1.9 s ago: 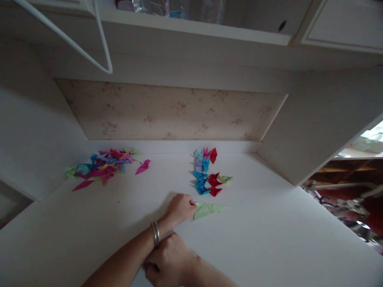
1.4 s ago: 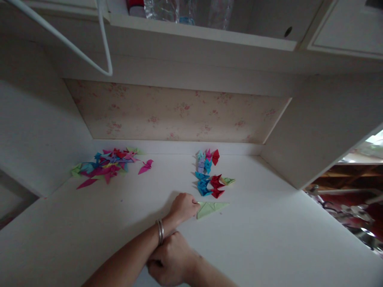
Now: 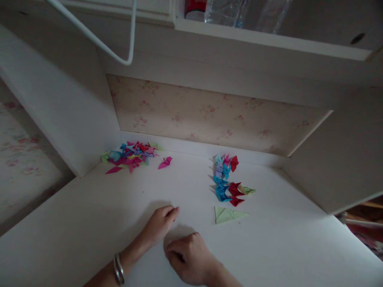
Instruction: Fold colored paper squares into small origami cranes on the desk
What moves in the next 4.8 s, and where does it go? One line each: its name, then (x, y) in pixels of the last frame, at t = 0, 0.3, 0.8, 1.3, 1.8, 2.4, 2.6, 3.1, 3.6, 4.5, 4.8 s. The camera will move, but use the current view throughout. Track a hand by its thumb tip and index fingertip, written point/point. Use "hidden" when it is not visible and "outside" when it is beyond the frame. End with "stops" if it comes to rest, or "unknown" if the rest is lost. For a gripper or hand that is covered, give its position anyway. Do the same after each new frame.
magenta origami crane: (166, 163) (166, 163) (166, 163) (165, 163) (180, 198) (174, 198) (175, 203) (172, 206) (172, 206) (180, 200) (180, 200)
left hand: (179, 207)/(173, 221) (177, 204)/(171, 218) (175, 202)/(168, 215) (176, 204)/(171, 217) (177, 202)/(179, 206) (170, 203)/(167, 210) (171, 207)/(169, 212) (171, 203)/(166, 210) (173, 203)/(168, 212) (178, 206)/(178, 210) (178, 206)/(176, 213)
right hand: (175, 257)/(175, 265) (174, 242)/(171, 251) (165, 172)/(163, 168) (166, 168)/(164, 164) (182, 198)/(183, 198) (197, 195)/(194, 191) (183, 203)/(181, 193) (177, 209)/(178, 206) (174, 212)/(172, 203) (185, 199)/(181, 201) (185, 199)/(181, 201)

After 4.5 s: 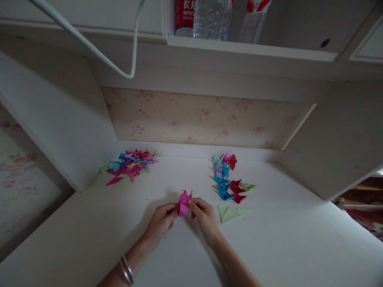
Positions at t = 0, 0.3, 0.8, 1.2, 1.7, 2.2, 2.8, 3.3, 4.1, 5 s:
magenta origami crane: (185, 203) (185, 203) (186, 203) (189, 202) (231, 164) (235, 169) stops
left hand: (183, 209)/(184, 213) (184, 209)/(182, 216) (185, 208)/(184, 216) (186, 210)/(189, 213) (184, 212)/(187, 213) (184, 210)/(186, 210) (184, 210)/(186, 210) (183, 210)/(186, 212) (168, 189)/(168, 191) (159, 152)/(160, 156)
right hand: (189, 201)/(186, 204) (190, 201)/(186, 204) (190, 199)/(186, 201) (194, 197)/(191, 201) (236, 166)/(235, 169) (238, 169)/(236, 170) (238, 169)/(236, 169) (242, 166)/(241, 167) (176, 231)/(185, 246) (177, 224)/(184, 238)

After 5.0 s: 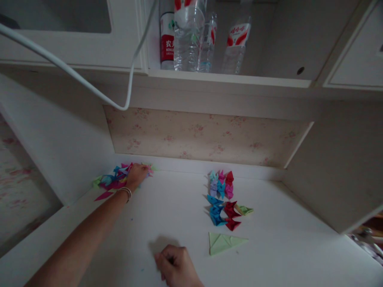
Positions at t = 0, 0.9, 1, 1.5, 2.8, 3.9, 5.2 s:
light pink origami crane: (149, 171) (175, 227) (176, 228) (178, 228) (178, 230) (180, 231) (242, 177)
left hand: (150, 168)/(151, 172) (171, 225)/(176, 223) (171, 225)/(176, 223) (173, 226)/(177, 228) (174, 227)/(177, 227) (174, 228)/(178, 226) (242, 176)/(238, 178)
right hand: (155, 253)/(162, 273) (181, 228)/(174, 231) (182, 228)/(175, 229) (183, 228)/(178, 228) (183, 232)/(178, 229) (183, 233)/(180, 224) unknown

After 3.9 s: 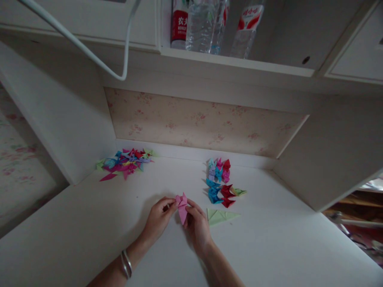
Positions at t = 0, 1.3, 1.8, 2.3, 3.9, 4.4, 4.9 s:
light pink origami crane: (182, 206) (238, 164) (235, 167) (233, 170) stops
left hand: (179, 202)/(181, 201) (239, 162)/(235, 164) unknown

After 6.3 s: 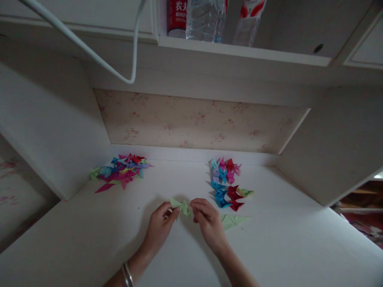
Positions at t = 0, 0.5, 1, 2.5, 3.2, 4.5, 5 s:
left hand: (179, 207)/(180, 210) (180, 208)/(179, 213) (187, 215)/(186, 214) (182, 212)/(186, 212) (181, 212)/(186, 211) (179, 211)/(181, 207) (180, 208)/(183, 208)
right hand: (195, 209)/(189, 208) (182, 215)/(184, 203) (195, 201)/(193, 208) (189, 207)/(189, 217) (187, 209)/(184, 209) (187, 209)/(184, 212) (190, 206)/(189, 213)

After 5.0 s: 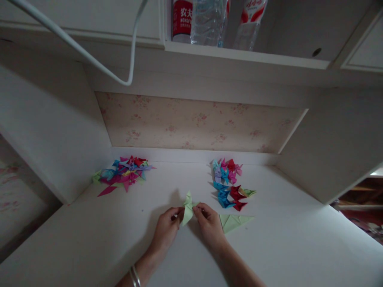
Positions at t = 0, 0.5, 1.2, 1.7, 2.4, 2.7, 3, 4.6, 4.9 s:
light green origami crane: (188, 208) (241, 176) (243, 179) stops
left hand: (185, 210)/(188, 210) (186, 212)/(187, 210) (184, 209)/(183, 209) (183, 209)/(183, 209) (184, 210)/(185, 212) (184, 211)/(185, 214) (181, 215)/(187, 215) (145, 162)/(146, 164) (144, 164)/(143, 167)
right hand: (195, 207)/(194, 214) (245, 175)/(243, 175) (247, 176)/(244, 178) (246, 178)/(244, 179) (263, 178)/(260, 177) (227, 203)/(223, 202) (182, 211)/(177, 212) (181, 212)/(176, 216) (182, 211)/(176, 217)

